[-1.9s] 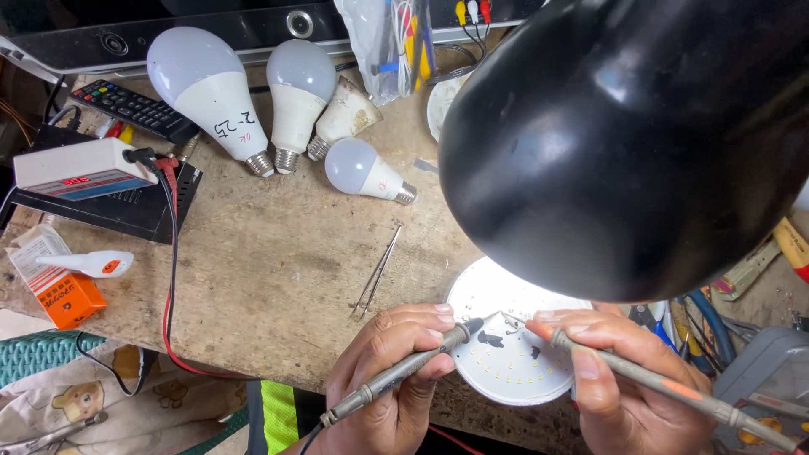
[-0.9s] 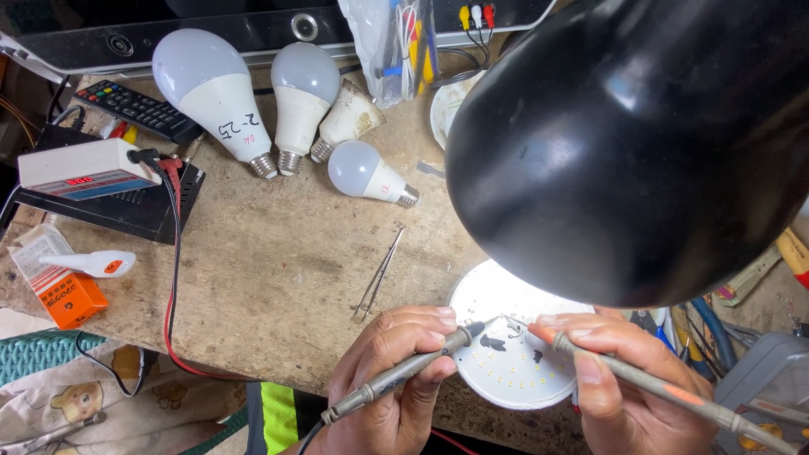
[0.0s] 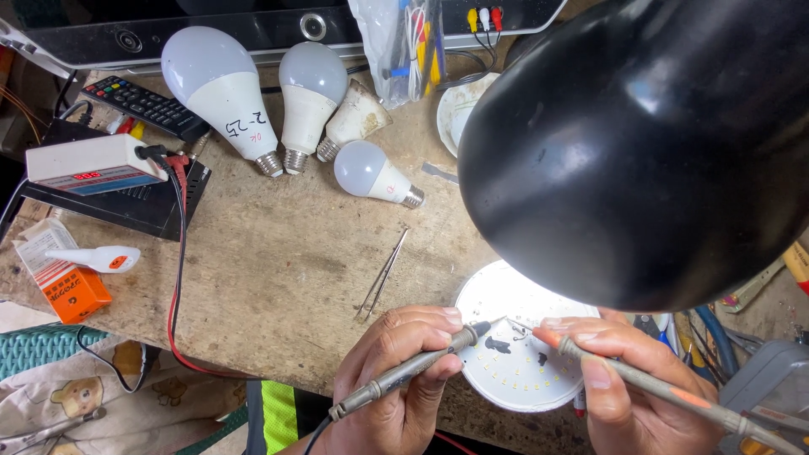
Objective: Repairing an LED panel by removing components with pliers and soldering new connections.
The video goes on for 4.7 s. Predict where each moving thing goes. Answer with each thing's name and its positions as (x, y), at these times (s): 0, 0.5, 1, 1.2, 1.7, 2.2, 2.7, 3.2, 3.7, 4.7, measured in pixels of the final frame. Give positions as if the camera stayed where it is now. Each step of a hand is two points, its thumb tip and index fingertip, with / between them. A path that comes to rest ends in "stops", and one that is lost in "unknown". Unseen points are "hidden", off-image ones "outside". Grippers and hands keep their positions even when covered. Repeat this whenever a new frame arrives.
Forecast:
grey test probe with black tip: (411, 367) (412, 367) (410, 363) (411, 361) (412, 362) (411, 364) (410, 360) (414, 361) (403, 347) (426, 361)
grey test probe with red tip: (657, 387) (655, 388) (651, 388) (653, 387) (638, 377) (651, 387) (656, 381) (662, 389) (706, 409) (663, 400)
left hand: (447, 362)/(447, 340) (447, 360)/(447, 339) (444, 359)/(445, 335) (445, 359)/(445, 335) (444, 359)/(445, 337) (445, 361)/(446, 338) (447, 354)/(445, 333) (447, 359)/(445, 336) (433, 349)/(435, 328) (462, 359)/(459, 338)
right hand: (591, 358)/(577, 340) (589, 353)/(576, 342) (588, 354)/(574, 339) (590, 352)/(575, 341) (588, 351)/(577, 338) (586, 353)/(576, 340) (591, 359)/(583, 333) (592, 360)/(583, 344) (641, 375)/(630, 347) (607, 366)/(591, 344)

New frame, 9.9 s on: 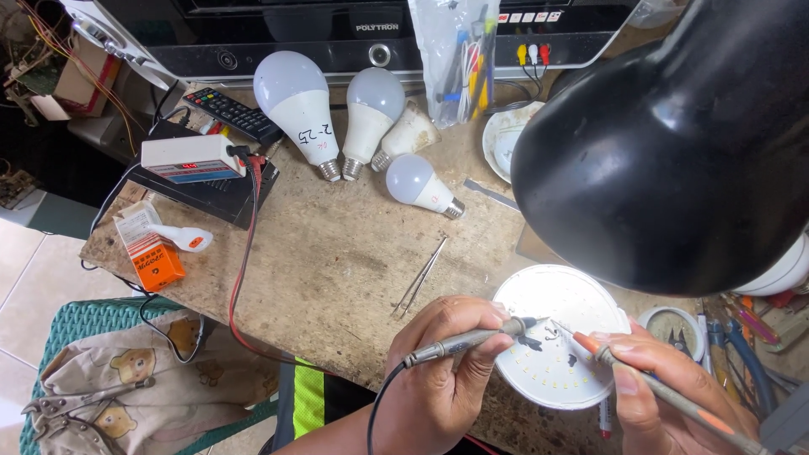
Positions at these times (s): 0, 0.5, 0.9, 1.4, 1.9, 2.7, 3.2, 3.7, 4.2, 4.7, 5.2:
grey test probe with red tip: (670, 396) (673, 395) (687, 401) (677, 373) (683, 380) (695, 393) (694, 394) (680, 387) (679, 383) (688, 389) (691, 391)
right hand: (629, 362)/(611, 346) (628, 361)/(610, 345) (624, 360)/(613, 346) (632, 344)/(615, 339) (648, 350)/(628, 343) (626, 358)/(616, 349) stops

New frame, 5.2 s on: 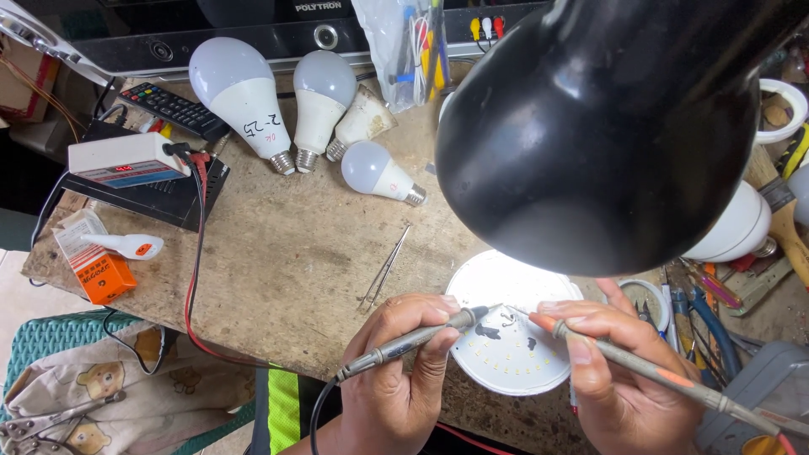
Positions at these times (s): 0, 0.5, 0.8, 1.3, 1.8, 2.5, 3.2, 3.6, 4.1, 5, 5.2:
grey test probe with red tip: (645, 368) (633, 370) (629, 371) (628, 370) (629, 369) (636, 367) (637, 366) (633, 366) (635, 366) (624, 362) (630, 368)
left hand: (444, 336)/(443, 316) (426, 332)/(429, 317) stops
right hand: (579, 337)/(569, 331) (567, 338)/(558, 333) stops

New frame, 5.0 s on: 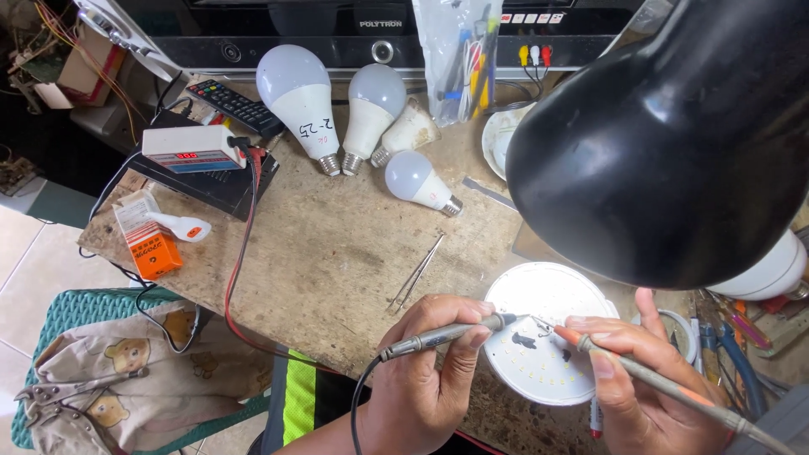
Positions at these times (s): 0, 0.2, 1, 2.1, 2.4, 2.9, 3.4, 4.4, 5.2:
grey test probe with black tip: (447, 334) (446, 335) (447, 334) (441, 334) (442, 334) (441, 334) (444, 334) (318, 367) (314, 308)
grey test probe with red tip: (659, 382) (665, 387) (669, 388) (672, 390) (671, 388) (669, 389) (669, 389) (452, 429) (343, 313)
metal tweezers: (418, 272) (418, 272) (418, 272) (418, 272) (418, 272) (418, 272) (418, 272) (418, 272) (444, 272)
left hand: (474, 332)/(478, 315) (475, 331)/(479, 316) (474, 331)/(476, 315) (471, 330)/(474, 319) (470, 330)/(472, 318) (471, 330)/(472, 318) (471, 331)/(475, 319) (338, 351)/(337, 326) (290, 317)/(302, 286)
right hand: (598, 353)/(592, 344) (600, 357)/(593, 348) (599, 354)/(588, 349) (601, 355)/(589, 347) (601, 354)/(590, 346) (597, 355)/(587, 349) (599, 354)/(587, 345) outside/(436, 450) (422, 302)/(420, 298)

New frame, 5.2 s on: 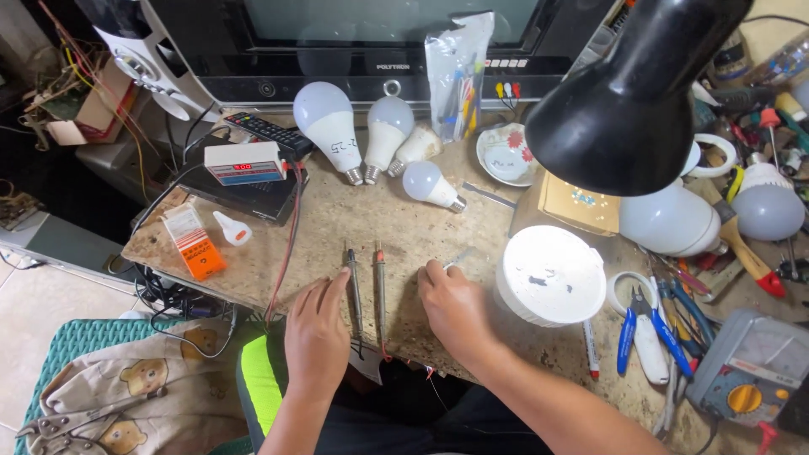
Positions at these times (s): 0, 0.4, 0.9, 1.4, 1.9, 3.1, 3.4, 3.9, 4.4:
metal tweezers: (454, 260) (496, 259) (585, 255) (569, 258) (558, 269) (568, 267) (614, 356) (637, 283) hidden
round white LED panel lamp: (554, 274) (554, 274) (554, 274) (554, 274) (554, 274) (554, 274) (554, 274) (556, 271) (472, 228)
left hand: (331, 302)/(343, 272) (324, 305)/(335, 285) (330, 303)/(326, 288) (332, 302)/(327, 291) (333, 303)/(330, 291) (507, 339)/(478, 291) (508, 334)/(468, 278) (591, 330)/(514, 237) (508, 273)/(427, 207)
right hand: (437, 287)/(435, 285) (472, 368)/(465, 351) (594, 277)/(595, 258) (575, 280)/(576, 263) (574, 297)/(571, 283) (582, 293)/(581, 274) (627, 379)/(617, 350) (623, 287)/(593, 287) (579, 258)/(629, 237)

